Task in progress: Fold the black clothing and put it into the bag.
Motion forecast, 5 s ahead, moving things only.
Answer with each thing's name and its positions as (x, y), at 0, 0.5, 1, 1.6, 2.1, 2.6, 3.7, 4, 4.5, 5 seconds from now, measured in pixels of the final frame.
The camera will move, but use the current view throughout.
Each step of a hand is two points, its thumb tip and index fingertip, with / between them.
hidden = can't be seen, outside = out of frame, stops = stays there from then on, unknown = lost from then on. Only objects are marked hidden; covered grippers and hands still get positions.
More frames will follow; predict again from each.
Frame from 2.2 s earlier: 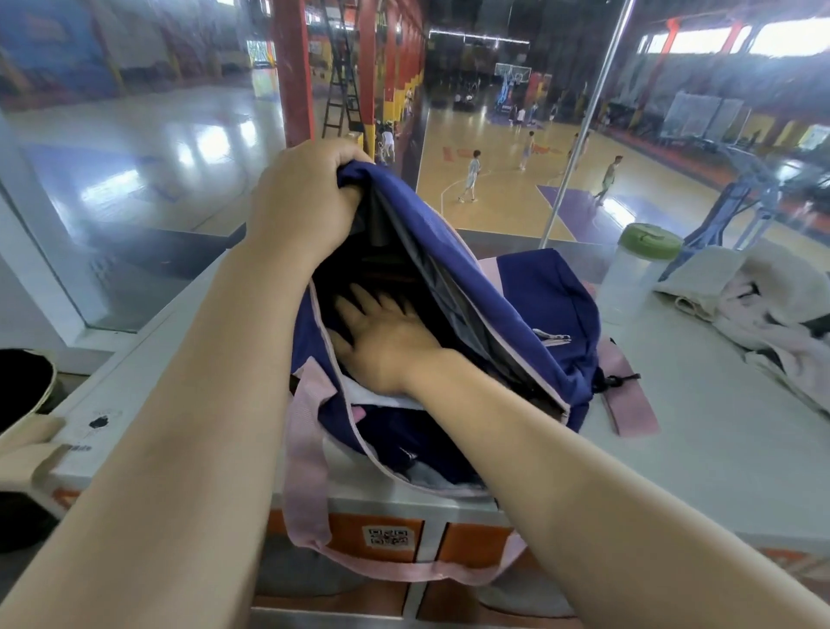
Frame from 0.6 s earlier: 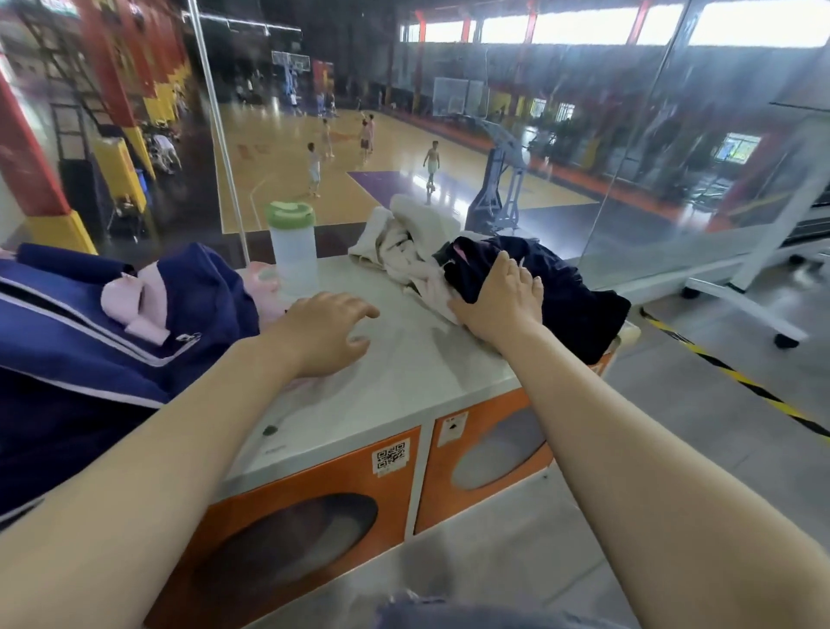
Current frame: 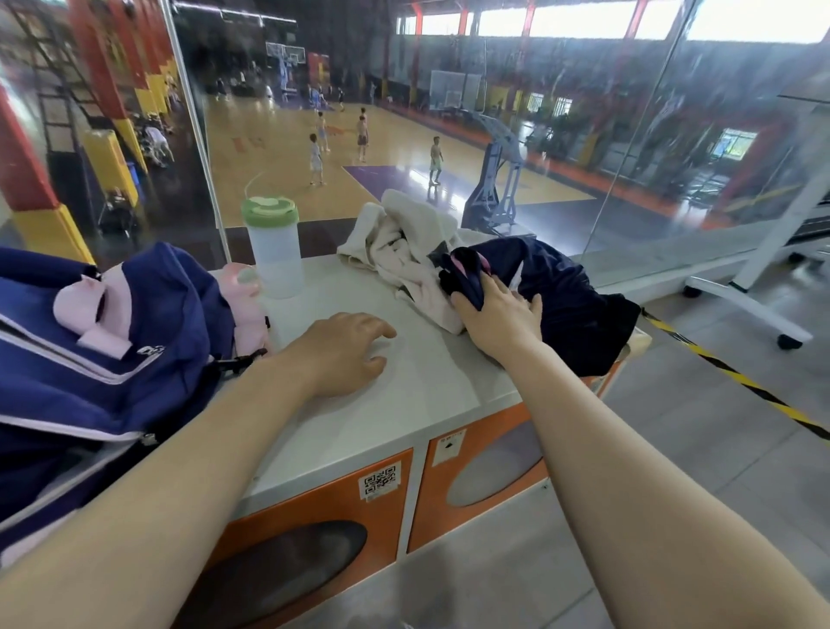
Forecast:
dark blue garment with pink and white stripes: (506, 275) (493, 276) (500, 282) (510, 296) (516, 302) (502, 277) (516, 218) (480, 211) (472, 237) (492, 260)
left hand: (386, 353)/(395, 328) (405, 337)/(409, 306) (437, 268)/(455, 277) (488, 269)/(481, 280) (469, 286)/(432, 242) (549, 327)/(525, 247) (461, 169)/(471, 148) (442, 169)/(440, 137) (449, 194)/(441, 177) (512, 214)/(495, 186)
right hand: (460, 291)/(479, 269) (509, 247)/(494, 265) (477, 276)/(465, 285) (524, 279)/(511, 273) (546, 295)/(552, 311) (564, 238)/(553, 252) (527, 249)/(523, 236) (498, 280)/(525, 240) (508, 237)/(510, 249) (511, 169)/(482, 180)

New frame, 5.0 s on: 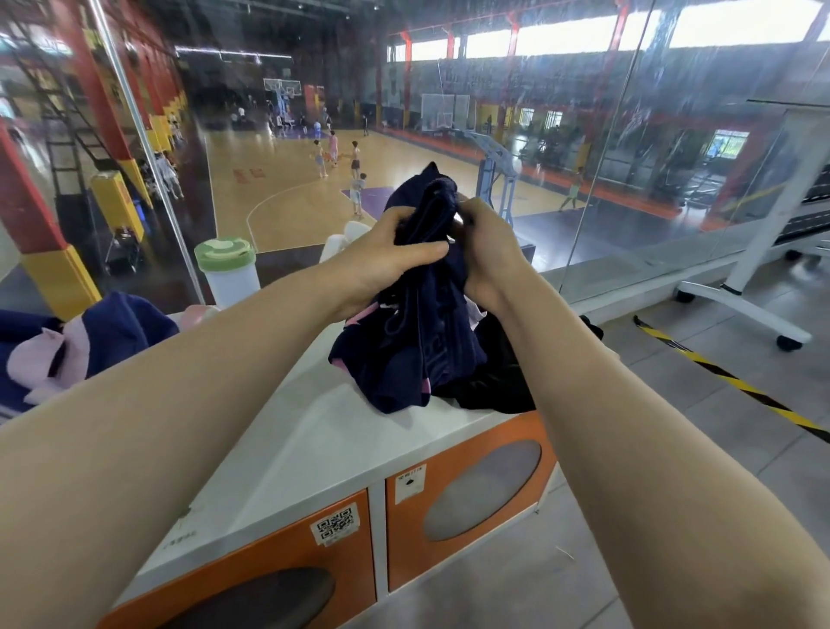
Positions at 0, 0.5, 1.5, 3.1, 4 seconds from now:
blue duffel bag with pink straps: (75, 340) (75, 340) (75, 340) outside outside
dark blue garment with pink and white stripes: (412, 298) (368, 237) (282, 328) (111, 435) outside
left hand: (447, 246)/(433, 218) (411, 196)/(358, 145) (254, 381)/(272, 277) outside outside
right hand: (446, 201)/(421, 212) (392, 182)/(364, 123) (311, 274)/(264, 274) (158, 286)/(74, 318) outside

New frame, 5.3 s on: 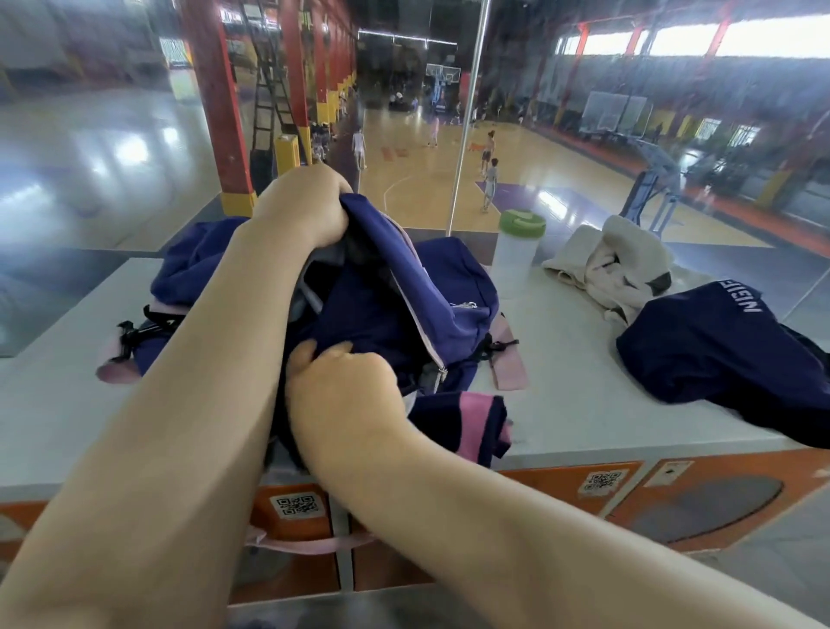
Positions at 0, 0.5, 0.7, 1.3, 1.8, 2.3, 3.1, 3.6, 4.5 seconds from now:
blue duffel bag with pink straps: (344, 311) (334, 320) (332, 315) (341, 320) (347, 317) (348, 317) (340, 315) (340, 306) (462, 301)
dark blue garment with pink and white stripes: (376, 340) (344, 320) (358, 347) (387, 369) (403, 360) (403, 363) (409, 326) (403, 317) (386, 310)
left hand: (325, 211)/(351, 216) (316, 208)/(344, 210) (325, 190)/(355, 190) (337, 195)/(367, 179) (331, 187)/(378, 165) (346, 196)/(380, 176) (376, 238)/(380, 185) (288, 205)/(308, 201) (556, 316)/(604, 276)
right hand: (319, 375)/(313, 316) (338, 378)/(336, 341) (373, 303)/(366, 281) (383, 305)/(385, 314) (366, 319)/(380, 315) (370, 330)/(387, 298) (413, 270)/(417, 237) (417, 274)/(423, 249) (650, 342)/(621, 314)

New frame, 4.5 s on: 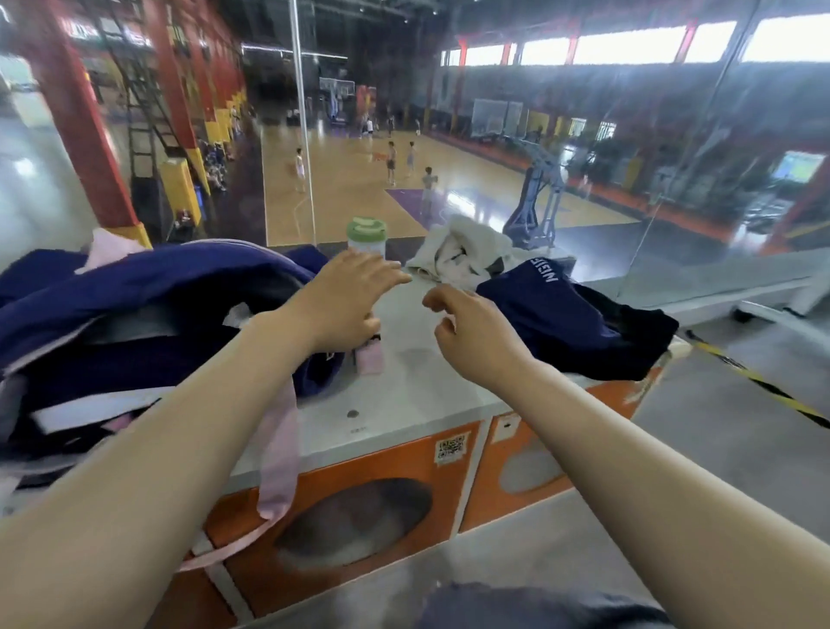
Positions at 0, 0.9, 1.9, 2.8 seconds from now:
dark blue garment with white lettering: (542, 309) (519, 312) (518, 323) (418, 327)
left hand: (375, 310)/(411, 268) (500, 322)/(498, 323) (540, 291)/(530, 285) (408, 293)/(420, 292)
right hand: (446, 319)/(425, 299) (532, 320)/(544, 302) (542, 321)/(557, 300) (460, 280)/(441, 296)

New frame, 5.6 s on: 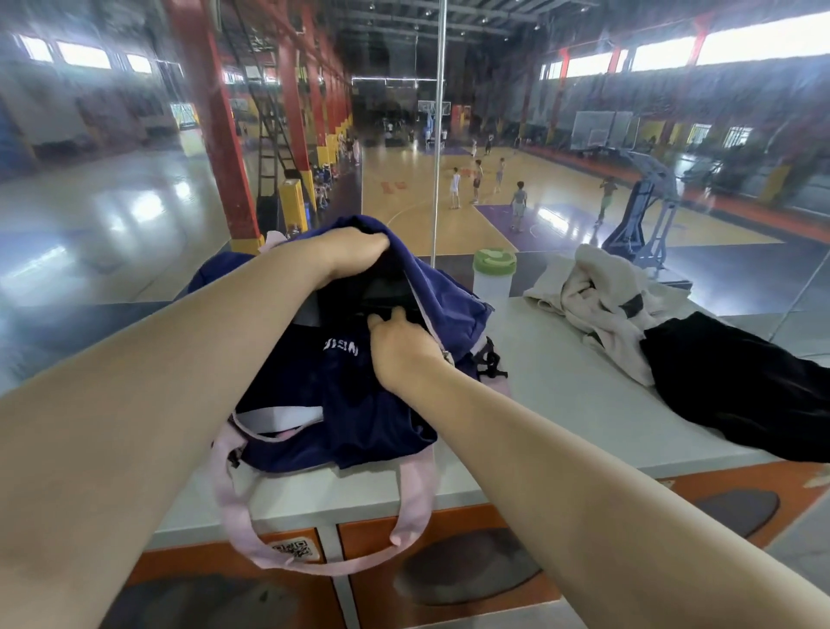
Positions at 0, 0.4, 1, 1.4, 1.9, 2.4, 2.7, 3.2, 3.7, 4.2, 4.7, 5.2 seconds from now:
blue duffel bag with pink straps: (350, 344) (347, 350) (350, 342) (351, 342) (354, 346) (320, 329) stops
dark blue garment with white lettering: (357, 383) (353, 364) (347, 338) (354, 334) (353, 337) (369, 332) (370, 323) stops
black garment: (739, 386) (739, 386) (739, 386) (739, 386) (739, 386) (739, 386) (739, 386) (739, 386) (739, 386) (712, 379) (740, 402) (743, 415)
left hand: (381, 236)/(383, 257) (380, 234)/(380, 246) (375, 226)/(369, 225) (377, 228)/(374, 229) (382, 243)/(373, 235) (379, 301)/(367, 278) (397, 353)/(379, 316) (587, 395)/(558, 349) (690, 404)/(645, 372) (702, 391)/(654, 367) (723, 394)/(674, 371) (724, 408)/(679, 377)

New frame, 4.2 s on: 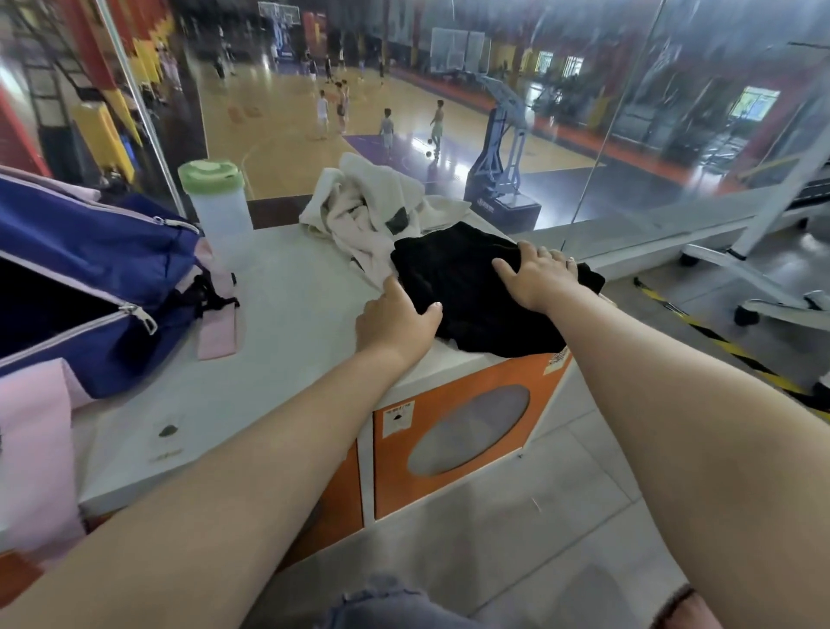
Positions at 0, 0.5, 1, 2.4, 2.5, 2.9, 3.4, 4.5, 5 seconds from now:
black garment: (480, 288) (500, 306) (499, 318) (191, 298) (172, 320) (106, 355) (51, 407) (45, 330) hidden
left hand: (435, 302)/(400, 285) (453, 302)/(421, 285) (452, 317)/(422, 291) (112, 341)/(150, 336) (66, 331)/(117, 326) outside outside outside outside
right hand: (497, 258)/(525, 246) (492, 284)/(518, 285) (507, 285)/(507, 277) (37, 266)/(45, 236) (13, 289)/(22, 260) outside/(16, 308) outside outside unknown

